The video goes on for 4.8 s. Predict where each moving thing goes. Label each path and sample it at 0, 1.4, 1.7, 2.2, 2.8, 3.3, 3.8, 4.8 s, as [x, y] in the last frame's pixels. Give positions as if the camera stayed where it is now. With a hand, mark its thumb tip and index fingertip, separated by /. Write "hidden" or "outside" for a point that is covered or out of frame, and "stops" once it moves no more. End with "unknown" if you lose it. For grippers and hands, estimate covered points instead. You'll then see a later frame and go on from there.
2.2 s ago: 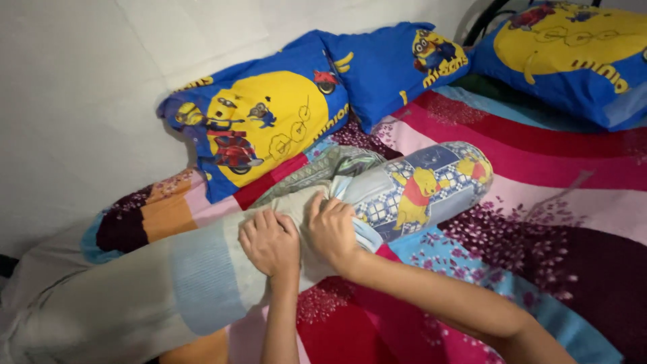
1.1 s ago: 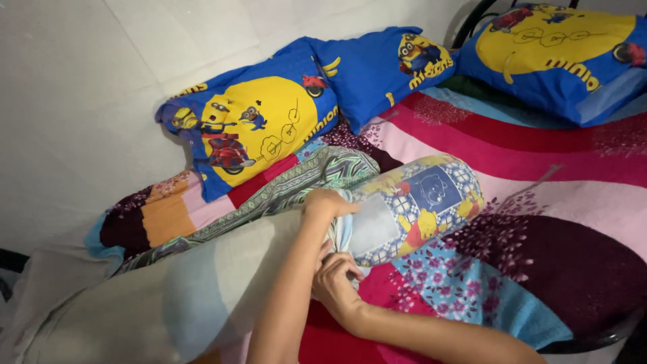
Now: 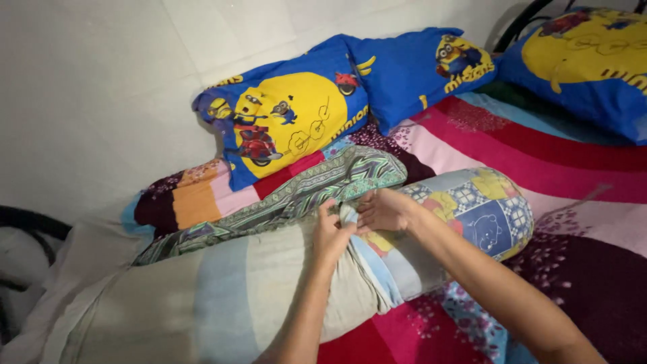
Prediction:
Winnie the Pooh bolster pillow: [455, 224] [435, 175] [436, 181] [443, 185] [440, 186] [441, 189] [446, 196] [471, 206]
pale bolster cover with blue band and zigzag stripe: [222, 298] [220, 242] [247, 224] [243, 228] [242, 230] [241, 235] [232, 247] [238, 258]
left hand: [354, 226]/[335, 202] [269, 275]/[289, 261] [289, 253]/[294, 250] [349, 208]/[336, 183] [373, 179]/[354, 164] [370, 187]/[354, 169] [372, 189]/[353, 193] [370, 218]/[361, 208]
right hand: [356, 199]/[359, 211] [341, 177]/[365, 164] [353, 179]/[369, 174] [359, 208]/[370, 199] [355, 217]/[371, 193] [350, 223]/[365, 209] [366, 234]/[370, 225] [363, 174]/[366, 176]

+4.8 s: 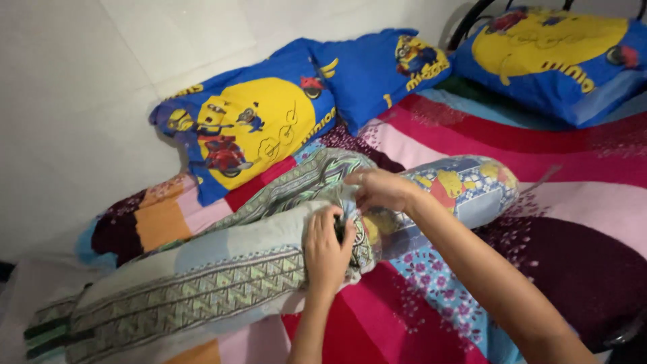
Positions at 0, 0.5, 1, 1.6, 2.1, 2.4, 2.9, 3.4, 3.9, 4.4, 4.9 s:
Winnie the Pooh bolster pillow: [445, 199] [446, 207] [435, 212] [376, 173] [379, 175] [373, 182] [376, 185] [372, 183] [407, 191] [411, 192] [403, 181]
pale bolster cover with blue band and zigzag stripe: [217, 279] [208, 285] [209, 290] [228, 289] [224, 297] [228, 294] [228, 294] [227, 291] [189, 277] [196, 270] [201, 250]
left hand: [350, 221]/[340, 213] [360, 252]/[356, 240] [372, 277]/[368, 258] [363, 267]/[362, 250] [262, 243]/[254, 234] [264, 243]/[264, 232] [267, 243]/[267, 232] [282, 242]/[277, 230] [304, 240]/[286, 220] [351, 224]/[296, 205] [312, 201]/[291, 187]
right hand: [339, 178]/[342, 180] [303, 210]/[329, 195] [331, 212]/[327, 203] [315, 198]/[325, 179] [327, 197]/[339, 191] [308, 220]/[320, 207] [335, 258]/[352, 231] [342, 251]/[353, 244] [310, 190]/[322, 188] [332, 193]/[313, 190] [324, 173]/[329, 172]

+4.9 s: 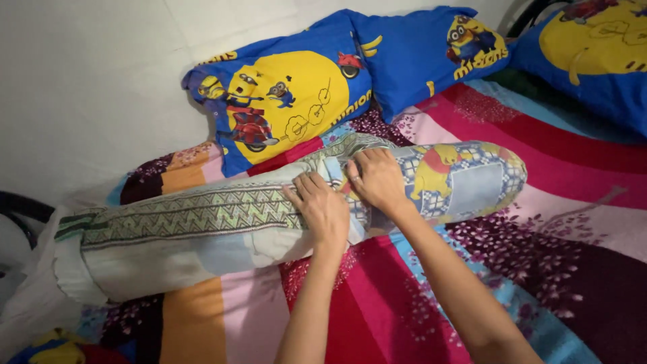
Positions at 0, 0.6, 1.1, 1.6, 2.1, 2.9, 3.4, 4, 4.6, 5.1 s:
Winnie the Pooh bolster pillow: [435, 184] [429, 185] [431, 187] [425, 175] [417, 172] [414, 173] [412, 180] [435, 236] [443, 204] [437, 196]
pale bolster cover with blue band and zigzag stripe: [214, 227] [217, 230] [220, 228] [225, 213] [226, 209] [224, 210] [224, 210] [214, 225] [226, 197] [229, 191]
left hand: [332, 192]/[312, 175] [324, 211]/[310, 176] [340, 240]/[292, 215] [321, 228]/[303, 205] [343, 233]/[303, 213] [339, 237]/[317, 232] [328, 231]/[325, 219] [334, 228]/[322, 206] [358, 215]/[313, 184] [323, 200]/[304, 172]
right hand: [349, 164]/[355, 163] [352, 156]/[357, 161] [354, 151]/[360, 156] [351, 141]/[356, 146] [348, 135]/[356, 143] [350, 146]/[352, 143] [363, 188]/[358, 166] [351, 229]/[346, 209] [358, 162]/[365, 165] [361, 158]/[367, 159]

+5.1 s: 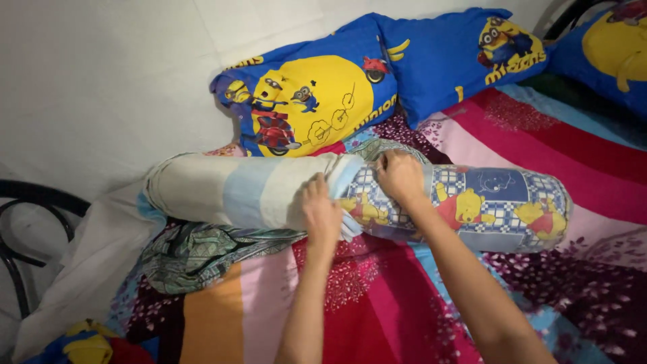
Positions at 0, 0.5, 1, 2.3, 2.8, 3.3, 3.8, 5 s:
Winnie the Pooh bolster pillow: [455, 205] [455, 201] [447, 199] [450, 200] [488, 210] [497, 222] [496, 221] [489, 209]
pale bolster cover with blue band and zigzag stripe: [248, 192] [250, 191] [252, 181] [250, 186] [275, 200] [286, 213] [289, 209] [293, 195]
left hand: [338, 204]/[320, 176] [341, 208]/[300, 187] [311, 210]/[304, 190] [329, 230]/[325, 225] [366, 234]/[365, 236] [391, 239]/[358, 212] [372, 249]/[348, 208] [368, 250]/[353, 239]
right hand: [378, 164]/[384, 165] [382, 156]/[386, 158] [379, 154]/[383, 155] [376, 150]/[380, 151] [388, 146]/[396, 151] [394, 158]/[404, 170] [395, 157]/[402, 167] [404, 203]/[408, 181]

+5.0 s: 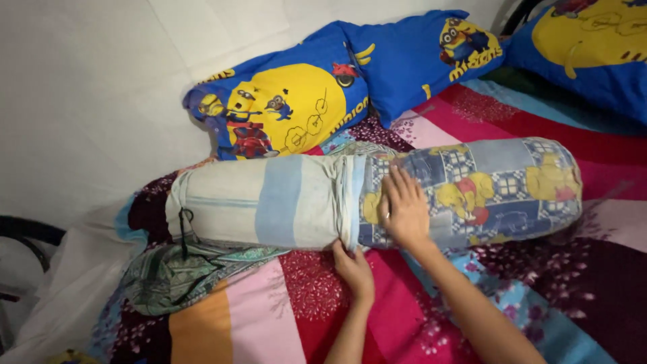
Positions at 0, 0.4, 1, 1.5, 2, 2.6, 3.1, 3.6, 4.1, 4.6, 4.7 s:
Winnie the Pooh bolster pillow: [463, 195] [461, 194] [487, 196] [489, 200] [484, 195] [476, 191] [472, 190] [467, 187] [472, 188] [466, 185] [465, 184]
pale bolster cover with blue band and zigzag stripe: [277, 201] [279, 201] [262, 209] [267, 233] [268, 224] [263, 217] [261, 216] [259, 211] stops
left hand: [356, 248]/[339, 238] [351, 238]/[337, 229] [355, 185]/[347, 176] [378, 196]/[357, 190] [377, 203]/[339, 166] [350, 190]/[341, 164] [356, 224]/[319, 183] [329, 204]/[321, 180] [340, 178]/[304, 172] [317, 173]/[309, 169] [322, 174]/[309, 169]
right hand: [383, 197]/[385, 177] [401, 250]/[372, 230] [390, 218]/[382, 178] [391, 178]/[392, 177] [387, 164]/[390, 168] [387, 153]/[393, 157] [388, 151]/[393, 156] [391, 147]/[396, 154] [392, 147]/[397, 154] [389, 151]/[396, 154] [384, 152]/[394, 153]

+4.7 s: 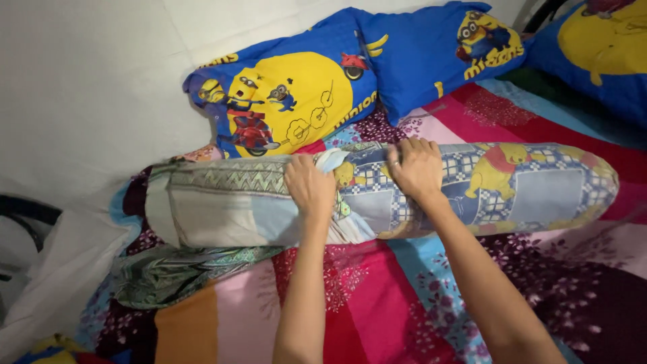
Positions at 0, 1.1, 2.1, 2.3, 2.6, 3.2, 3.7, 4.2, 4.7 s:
Winnie the Pooh bolster pillow: [470, 189] [461, 187] [443, 204] [436, 196] [445, 188] [438, 179] [430, 177] [421, 177] [417, 171]
pale bolster cover with blue band and zigzag stripe: [263, 201] [269, 197] [257, 267] [254, 255] [254, 251] [250, 240] [241, 242] [230, 247] [242, 236]
left hand: [325, 168]/[312, 162] [346, 234]/[337, 231] [338, 189]/[332, 196] [335, 174]/[324, 180] [372, 194]/[371, 188] [371, 240]/[368, 222] [343, 237]/[332, 233] [321, 237]/[317, 230] [339, 252]/[340, 247]
right hand: [390, 150]/[399, 151] [378, 187]/[387, 158] [390, 229]/[388, 202] [377, 214]/[372, 190] [371, 188]/[366, 176] [366, 173]/[366, 173] [367, 163]/[369, 169] [363, 153]/[366, 160] [360, 146]/[364, 154]

